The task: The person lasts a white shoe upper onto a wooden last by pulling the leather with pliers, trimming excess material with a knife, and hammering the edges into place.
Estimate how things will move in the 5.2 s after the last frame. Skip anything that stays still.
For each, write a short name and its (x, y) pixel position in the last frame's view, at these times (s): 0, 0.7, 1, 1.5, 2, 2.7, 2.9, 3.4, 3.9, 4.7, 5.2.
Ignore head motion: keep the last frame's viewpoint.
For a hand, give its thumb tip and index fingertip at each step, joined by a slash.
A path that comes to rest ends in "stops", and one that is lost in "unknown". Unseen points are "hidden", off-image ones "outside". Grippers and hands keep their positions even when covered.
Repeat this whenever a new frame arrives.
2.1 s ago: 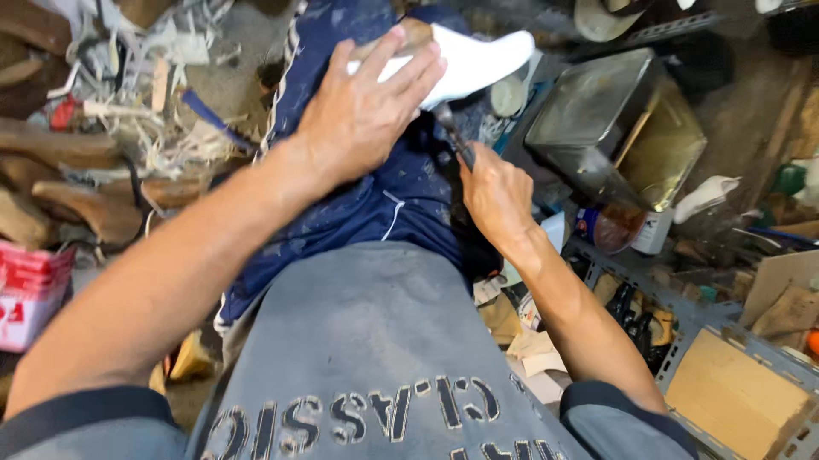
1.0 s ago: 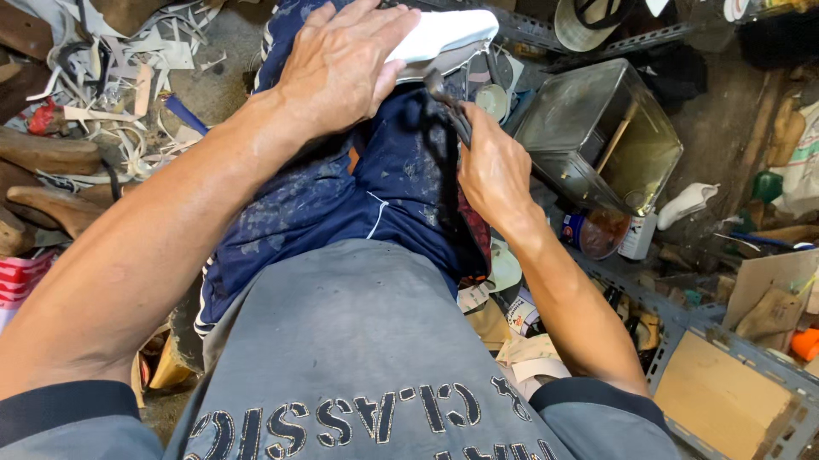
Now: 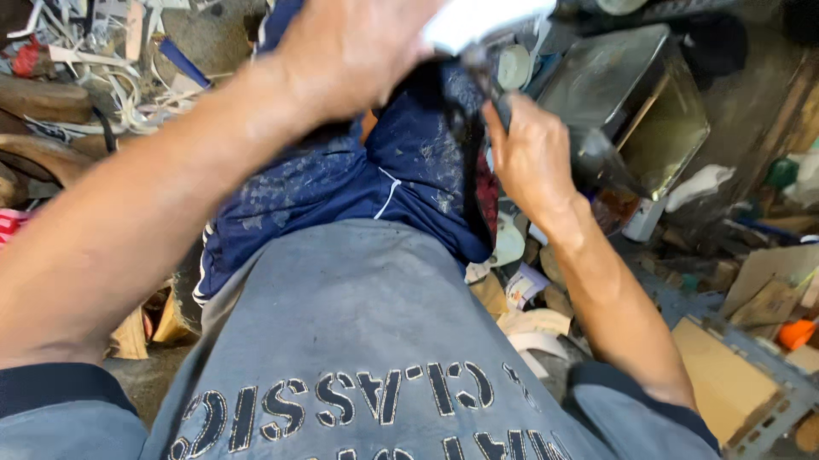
white shoe on wooden last: (458, 20) outside (447, 7) (442, 8) (439, 12) outside (442, 14) outside outside (445, 1) (454, 1)
metal lasting pliers: (493, 92) (595, 76) (476, 82) (489, 81) (476, 88) (479, 80) (471, 94) (472, 97) (481, 57) (490, 63) (471, 89)
left hand: (426, 47)/(451, 2) (424, 26)/outside (422, 34)/outside (427, 31)/outside (419, 40)/outside (420, 32)/outside (443, 49)/outside (440, 18)/outside (434, 5)/outside (437, 30)/outside (441, 30)/outside
right hand: (494, 108)/(505, 119) (571, 97)/(569, 106) (483, 111)/(482, 111) (491, 97)/(501, 78) (485, 115)/(479, 99) (476, 94)/(481, 104) (471, 110)/(479, 122) (478, 114)/(487, 130) (495, 66)/(500, 78) (498, 85)/(503, 111) (478, 97)/(481, 88)

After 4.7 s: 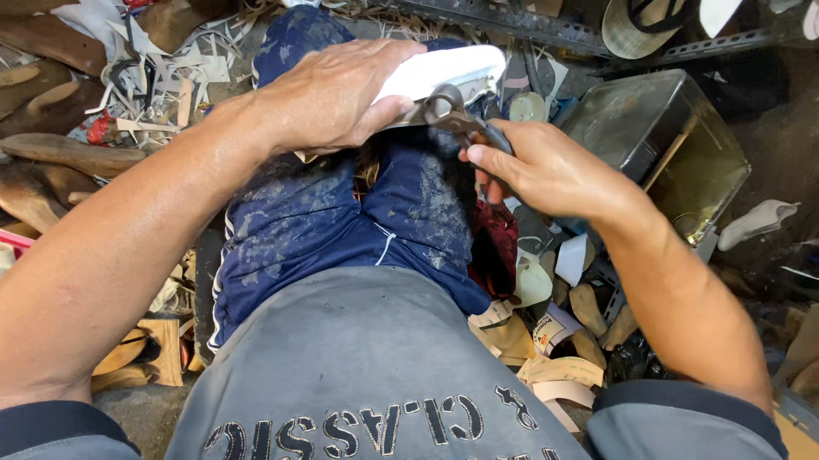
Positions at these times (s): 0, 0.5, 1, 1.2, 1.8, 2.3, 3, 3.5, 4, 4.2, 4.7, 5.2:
white shoe on wooden last: (412, 84) (419, 85) (418, 112) (412, 102) (376, 100) (375, 97) (376, 100) (375, 112) (378, 110) (378, 113) (399, 149) (392, 108)
metal lasting pliers: (473, 125) (461, 147) (458, 181) (421, 284) (421, 254) stops
cobbler's hammer with wooden handle: hidden hidden hidden outside outside (513, 126) (548, 109) (471, 158) (429, 156) (454, 142) (584, 152) (565, 174)
left hand: (405, 110)/(422, 51) (409, 110)/(423, 65) (437, 134)/(434, 86) (423, 123)/(432, 81) (422, 74)/(422, 73) (406, 96)/(447, 66) (401, 41)/(419, 55) (400, 20)/(406, 77) (400, 24)/(411, 71) (393, 27)/(406, 74) (397, 169)/(432, 108) (379, 155)/(359, 79)
right hand: (469, 154)/(478, 176) (457, 161)/(459, 153) (449, 204)/(457, 210) (440, 237)/(440, 214) outside (466, 115)/(477, 102) (490, 104)/(482, 129) (373, 135)/(370, 126) (370, 159)/(381, 163) (400, 126)/(389, 135) (548, 154)/(519, 181) (546, 181)/(536, 172)

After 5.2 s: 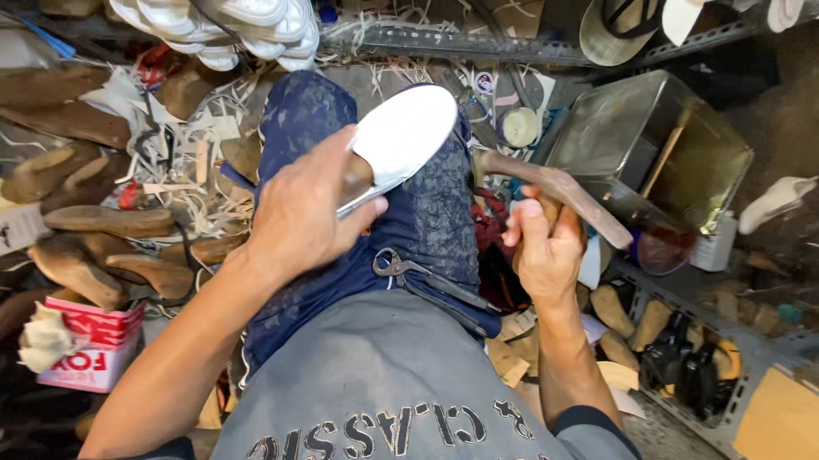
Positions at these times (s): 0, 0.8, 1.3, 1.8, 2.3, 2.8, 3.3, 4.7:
white shoe on wooden last: (381, 156) (396, 161) (394, 162) (394, 160) (391, 158) (397, 160) (395, 157) (359, 145)
cobbler's hammer with wooden handle: (553, 192) (491, 134) (503, 193) (491, 153) (479, 179) (504, 181) (529, 177) hidden
left hand: (375, 199)/(349, 136) (385, 204)/(363, 150) (379, 198)/(360, 143) (385, 198)/(362, 146) (382, 190)/(357, 145) (386, 186)/(360, 145) (392, 191)/(363, 146) (361, 180)/(361, 146)
right hand: (535, 202)/(525, 193) (452, 154)/(440, 147) (474, 209)/(476, 221) (466, 168)/(470, 164) (456, 194)/(463, 173) (477, 187)/(472, 185) (492, 179)/(477, 146) unknown

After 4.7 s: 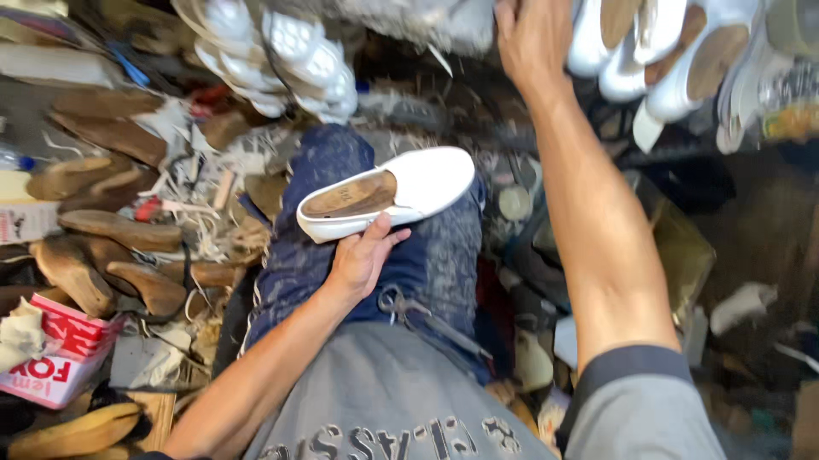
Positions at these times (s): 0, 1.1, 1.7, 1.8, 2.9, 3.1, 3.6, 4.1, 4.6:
white shoe on wooden last: (386, 194) (372, 212) (373, 212) (373, 212) (391, 213) (392, 215) (396, 247) (414, 233) (428, 241)
metal lasting pliers: (429, 322) (429, 322) (429, 322) (422, 307) (426, 308) (424, 308) (468, 318) (488, 303) (485, 275)
left hand: (384, 222)/(386, 196) (319, 181)/(389, 181) (321, 178)/(390, 182) (321, 178)/(390, 182) (380, 250)/(386, 198) (381, 252)/(386, 199) (342, 275)/(382, 267) (425, 259)/(393, 189) (436, 258)/(438, 190)

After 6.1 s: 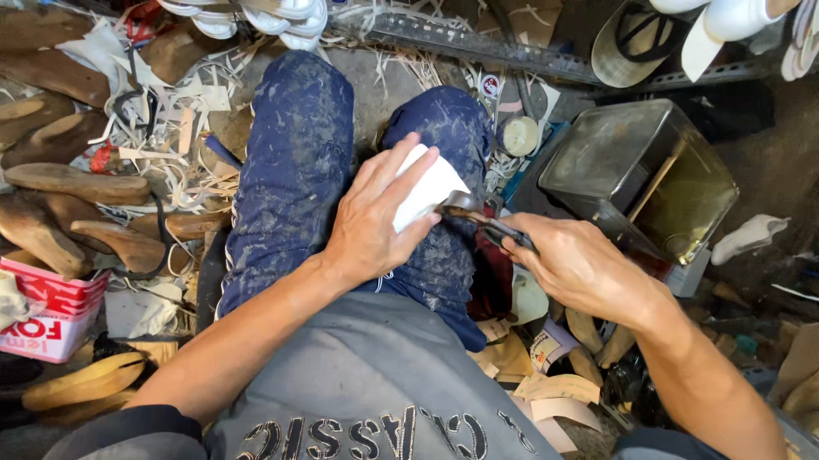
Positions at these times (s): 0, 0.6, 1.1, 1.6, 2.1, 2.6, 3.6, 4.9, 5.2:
white shoe on wooden last: (422, 192) (424, 197) (416, 189) (415, 185) (421, 187) (429, 191) (427, 203) (429, 200) (436, 206)
metal lasting pliers: (493, 226) (496, 218) (479, 231) (487, 226) (474, 242) (472, 241) (468, 255) (477, 251) (470, 267)
left hand: (434, 213)/(434, 151) (430, 217)/(437, 153) (422, 202)/(430, 157) (420, 197)/(430, 158) (423, 196)/(436, 159) (426, 198)/(445, 163) (430, 212)/(449, 182) (436, 209)/(447, 177) (438, 217)/(451, 187)
right hand: (514, 243)/(502, 237) (524, 247)/(508, 229) (532, 255)/(508, 232) (524, 240)/(501, 206) (489, 264)/(484, 227) (488, 256)/(466, 231) (501, 280)/(491, 243) (486, 273)/(481, 255) (468, 280)/(466, 300)

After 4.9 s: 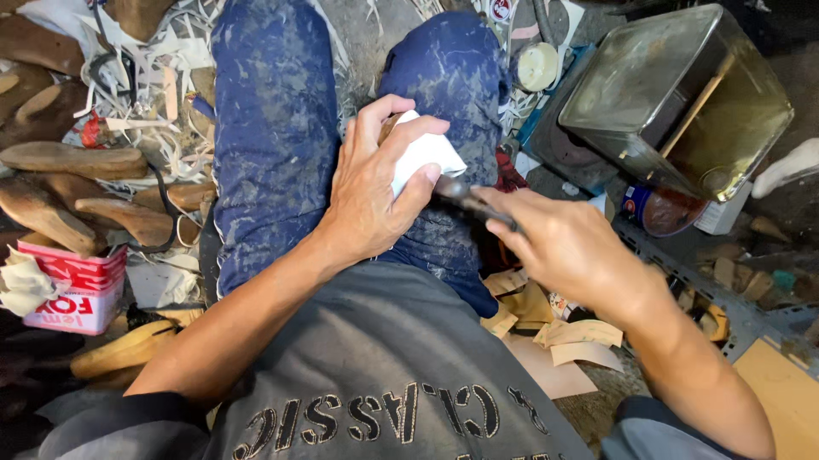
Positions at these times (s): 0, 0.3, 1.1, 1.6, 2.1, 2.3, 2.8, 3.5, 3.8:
white shoe on wooden last: (422, 156) (432, 162) (409, 149) (387, 138) (390, 143) (389, 150) (364, 169) stops
metal lasting pliers: (484, 208) (476, 227) (424, 237) stops
cobbler's hammer with wooden handle: hidden hidden hidden (552, 61) (535, 54) (516, 76) (481, 148) (473, 146) (501, 124)
left hand: (430, 165)/(442, 126) (434, 175)/(448, 138) (432, 161)/(422, 113) (416, 146)/(342, 63) (416, 148)/(316, 58) (415, 148)/(313, 56) (394, 121)/(372, 43) stops
right hand: (494, 233)/(488, 213) (474, 243)/(472, 264) outside (515, 93)/(501, 97) (491, 91)/(491, 108) (490, 106)/(501, 154) (426, 140)/(433, 143) (399, 137)/(406, 129) (437, 127)/(431, 143)

